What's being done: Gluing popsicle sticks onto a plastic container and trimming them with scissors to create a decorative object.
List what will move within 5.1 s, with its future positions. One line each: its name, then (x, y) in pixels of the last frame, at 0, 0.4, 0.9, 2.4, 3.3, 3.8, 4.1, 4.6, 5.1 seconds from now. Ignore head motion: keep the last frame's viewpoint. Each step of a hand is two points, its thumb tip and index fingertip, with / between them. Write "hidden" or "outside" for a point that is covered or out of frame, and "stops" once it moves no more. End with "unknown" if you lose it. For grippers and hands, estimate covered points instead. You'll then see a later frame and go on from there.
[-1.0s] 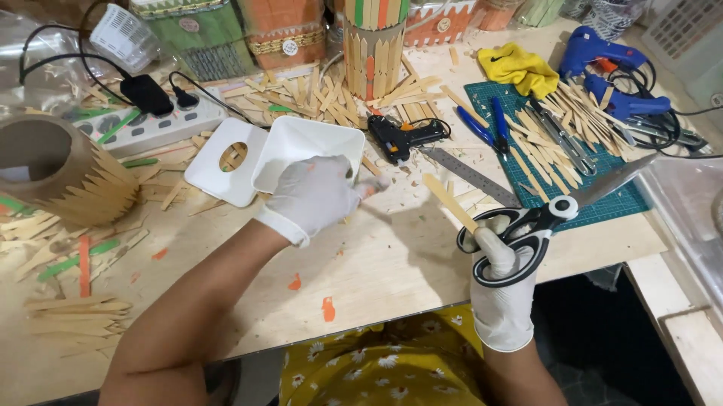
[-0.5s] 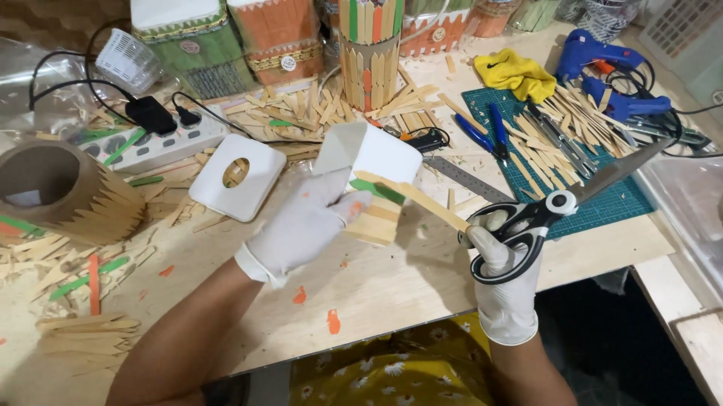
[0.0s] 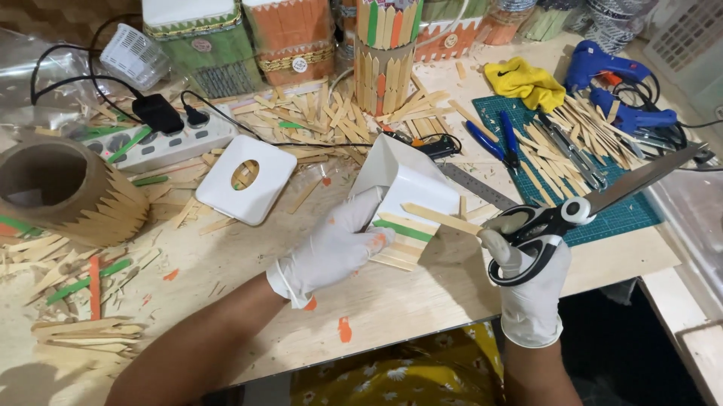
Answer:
white plastic container with glued sticks: (403, 201) (401, 202) (401, 202) (359, 176) (349, 174) (332, 229) (356, 247) stops
black and white scissors: (568, 214) (553, 220) (545, 218) (426, 261) (439, 252) (442, 173) (430, 138) (420, 161) (417, 163)
plain wooden popsicle stick: (444, 220) (431, 227) (425, 227) (391, 183) (405, 165) (399, 84) (392, 22) (377, 81) (379, 82)
left hand: (398, 232)/(405, 190) (397, 234)/(408, 192) (395, 227)/(393, 237) (355, 204)/(355, 168) (350, 198)/(352, 196) (370, 285)/(363, 280) (400, 233)/(366, 196) (348, 76)/(357, 74) (367, 95)/(371, 91)
right hand: (477, 230)/(507, 230) (464, 239)/(494, 233) (462, 239)/(490, 230) (415, 306)/(408, 290) (430, 288)/(449, 300) (425, 214)/(446, 220) (407, 161)/(435, 167) (403, 196)/(428, 191) (403, 199)/(418, 190)

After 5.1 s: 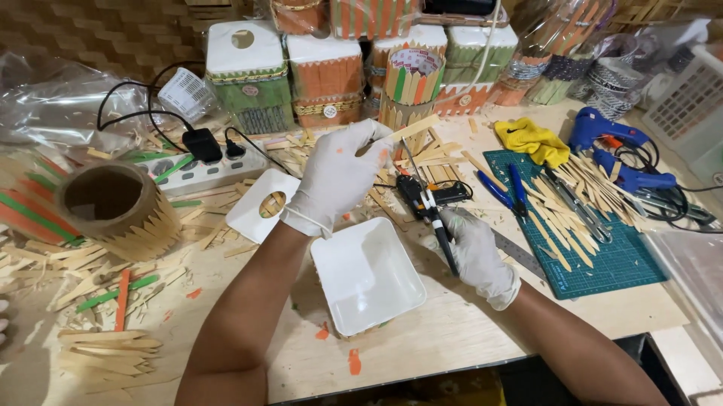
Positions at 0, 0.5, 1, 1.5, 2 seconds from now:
plain wooden popsicle stick: (401, 134) (401, 136) (392, 153) hidden hidden
left hand: (391, 144)/(395, 142) (389, 147)/(396, 144) (395, 158)/(403, 156) (407, 173)/(419, 168) (410, 177)/(419, 171)

